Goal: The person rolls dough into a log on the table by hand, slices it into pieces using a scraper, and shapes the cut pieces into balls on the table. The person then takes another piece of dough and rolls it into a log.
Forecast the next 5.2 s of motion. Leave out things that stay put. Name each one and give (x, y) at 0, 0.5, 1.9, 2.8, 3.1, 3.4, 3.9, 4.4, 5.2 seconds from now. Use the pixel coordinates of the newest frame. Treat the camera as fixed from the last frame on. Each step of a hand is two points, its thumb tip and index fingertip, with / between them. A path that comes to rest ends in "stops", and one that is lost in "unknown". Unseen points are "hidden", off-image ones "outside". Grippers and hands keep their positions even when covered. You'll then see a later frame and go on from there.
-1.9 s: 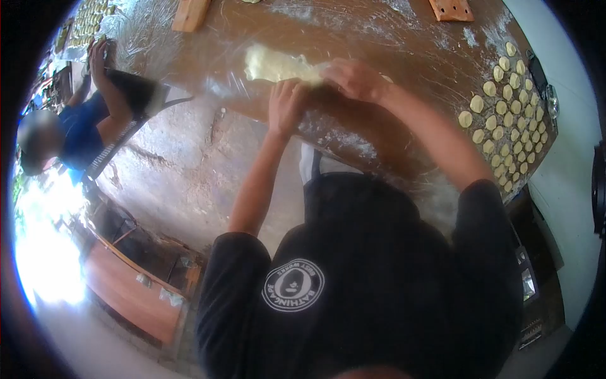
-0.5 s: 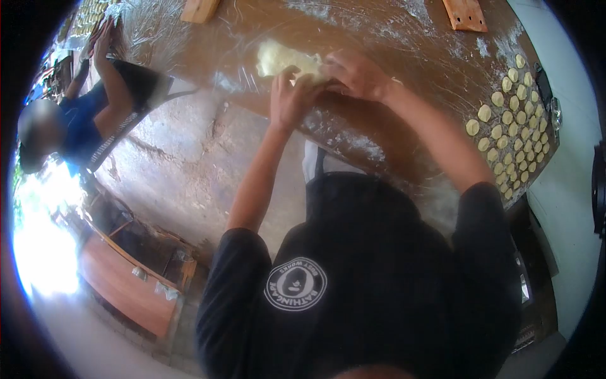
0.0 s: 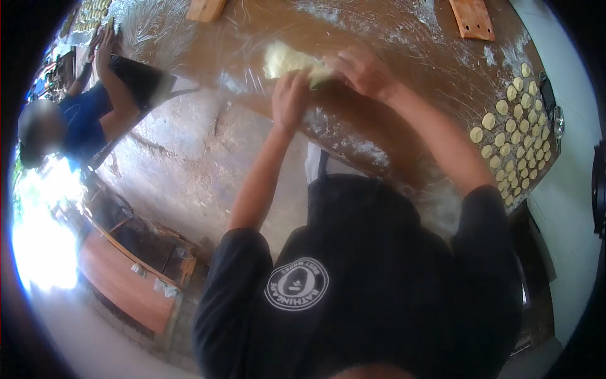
pale dough log: (318, 72) hidden hidden (296, 63) (292, 63) (292, 62) (294, 63) (291, 58) (317, 50)
left hand: (311, 84)/(309, 70) (304, 84)/(304, 70) (288, 75)/(288, 64) (285, 75)/(280, 63) (285, 72)/(278, 64) (278, 67)/(270, 57) (275, 69)/(271, 61) (272, 70)/(273, 57) (271, 50)/(267, 27)
right hand: (336, 76)/(330, 64) (329, 74)/(322, 61) (315, 68)/(308, 54) (304, 67)/(295, 53) (298, 62)/(288, 48) (296, 64)/(289, 50) (299, 65)/(297, 51) (295, 63)/(288, 51) (305, 45)/(310, 22)

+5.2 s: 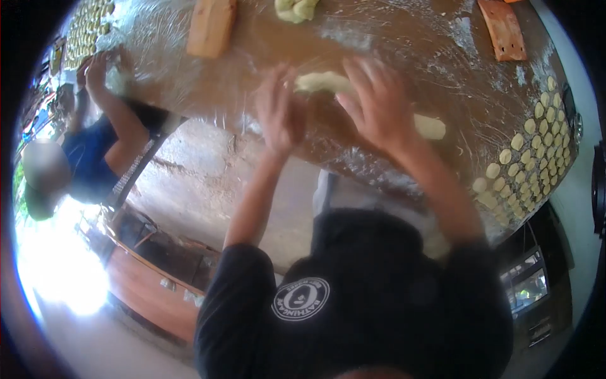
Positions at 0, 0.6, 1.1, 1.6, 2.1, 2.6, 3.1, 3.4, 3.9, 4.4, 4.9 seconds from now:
pale dough log: (352, 90) (391, 94) (378, 104) (385, 88) (378, 113) (377, 129) (373, 109) (368, 124) (379, 99) (367, 133) (377, 138)
left hand: (301, 96)/(293, 69) (376, 64)/(375, 26) (361, 132)/(364, 98) (354, 117)/(370, 83) (406, 89)/(414, 52) (344, 186)/(362, 162) (350, 94)/(358, 56) (299, 159)/(309, 131) (345, 82)/(350, 39) (374, 161)/(395, 139) (418, 172)/(430, 161)
right hand: (343, 93)/(346, 63) (433, 83)/(455, 57) (379, 138)/(401, 119) (391, 133)/(413, 109) (440, 83)/(458, 61) (397, 201)/(409, 182) (426, 117)/(447, 95) (382, 184)/(395, 169) (386, 82)/(419, 63) (413, 169)/(430, 155) (434, 185)/(443, 177)

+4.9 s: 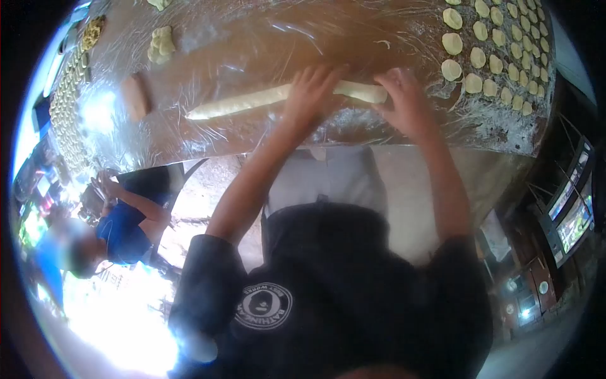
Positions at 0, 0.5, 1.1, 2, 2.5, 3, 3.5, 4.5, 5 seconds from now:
pale dough log: (286, 93) (286, 90) (267, 96) (279, 92) (287, 95) (287, 94) (267, 99) (277, 96) (270, 98)
left hand: (344, 95)/(344, 75) (304, 111)/(306, 86) (205, 121)/(197, 102) (278, 106)/(278, 83) (301, 104)/(301, 78) (353, 102)/(356, 81) (271, 115)/(271, 87) (216, 120)/(212, 100) (190, 118)/(182, 108)
right hand: (381, 99)/(381, 83) (374, 104)/(372, 76) (219, 119)/(211, 103) (331, 102)/(324, 84) (351, 104)/(350, 81) (372, 104)/(373, 83) (325, 107)/(313, 74) (244, 117)/(234, 102) (351, 100)/(353, 68)

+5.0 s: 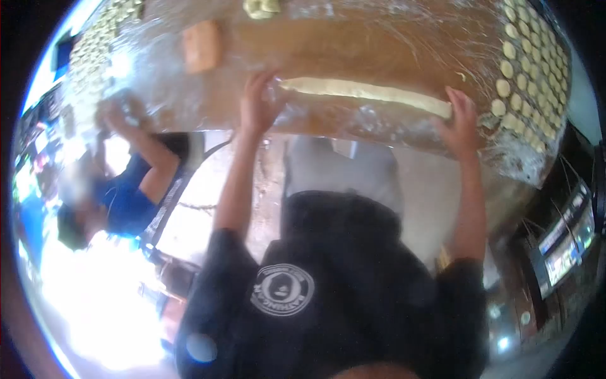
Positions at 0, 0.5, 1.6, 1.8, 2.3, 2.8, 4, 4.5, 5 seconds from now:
pale dough log: (367, 91) (363, 90) (364, 90) (365, 89) (365, 89) (364, 91) (380, 93) (372, 92) (372, 92)
orange dough scraper with holes: hidden hidden hidden hidden hidden hidden outside outside (482, 0)
left hand: (285, 83)/(276, 70) (253, 85)/(274, 87) (265, 67)/(282, 82) (255, 72)/(270, 85) (250, 68)/(275, 85) (279, 93)/(275, 73) (313, 98)/(311, 70) (276, 172)/(268, 156) (252, 105)/(249, 88)
right hand: (437, 113)/(447, 89) (297, 100)/(292, 77) (286, 94)/(286, 82) (286, 93)/(286, 81) (284, 93)/(285, 79) (300, 100)/(298, 71) (447, 122)/(452, 100) outside (499, 4)/(501, 1)

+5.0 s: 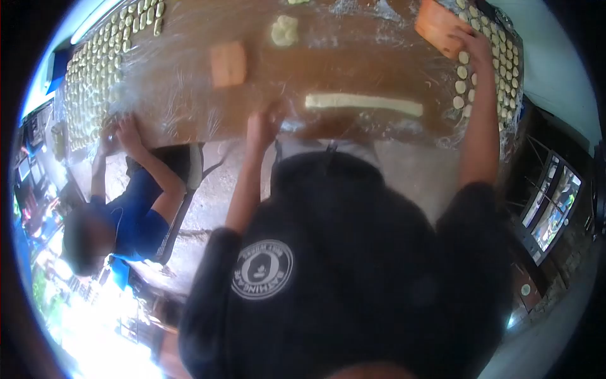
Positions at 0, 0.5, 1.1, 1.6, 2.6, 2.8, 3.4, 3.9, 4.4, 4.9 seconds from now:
pale dough log: (365, 101) (357, 99) (370, 102) (373, 104) (381, 103) (374, 103) (393, 106) (381, 102) (385, 103) (389, 104)
orange dough scraper with holes: (441, 27) (415, 92) (332, 102) (325, 50) (346, 88) (352, 43) (366, 101) (366, 48) (383, 101) (382, 101)
left hand: (283, 112)/(280, 99) (302, 98)/(302, 100) (315, 107)/(317, 91) (317, 112)/(316, 97) (332, 103)/(336, 86) (334, 104)/(335, 83) (340, 102)/(342, 89) (345, 105)/(348, 83) (355, 106)/(352, 88) (360, 107)/(362, 89)
right hand: (453, 29)/(455, 25) (421, 109)/(420, 97) (331, 105)/(352, 75) (324, 52)/(340, 26) (342, 81)/(355, 58) (364, 35)/(383, 13) (366, 101)/(388, 75) (374, 47)/(393, 19) (384, 102)/(404, 76) (382, 101)/(402, 78)

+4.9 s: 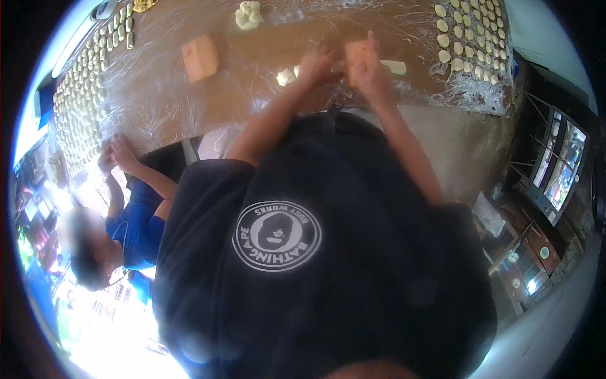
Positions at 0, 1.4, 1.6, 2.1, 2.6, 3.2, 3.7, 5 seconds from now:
pale dough log: (369, 66) (382, 66) (382, 66) (374, 65) (389, 65) (383, 65) (395, 65) hidden
orange dough scraper with holes: (358, 62) (371, 17) (393, 22) (397, 62) (406, 15) (410, 61) (406, 23) (458, 23)
small cut dough piece: hidden (353, 64) (355, 64) (344, 65) (334, 67) stops
left hand: (339, 74)/(338, 56) (357, 74)/(356, 56) (360, 72)/(360, 52) (364, 72)/(363, 57) (365, 77)/(363, 61) (378, 74)/(376, 58) (381, 73)/(384, 55) (413, 51)/(409, 42)
right hand: (357, 62)/(373, 34) (367, 8)/outside (390, 5)/outside (397, 62)/(412, 36) (401, 14)/outside (411, 59)/(425, 35) (409, 15)/outside (468, 25)/(480, 17)

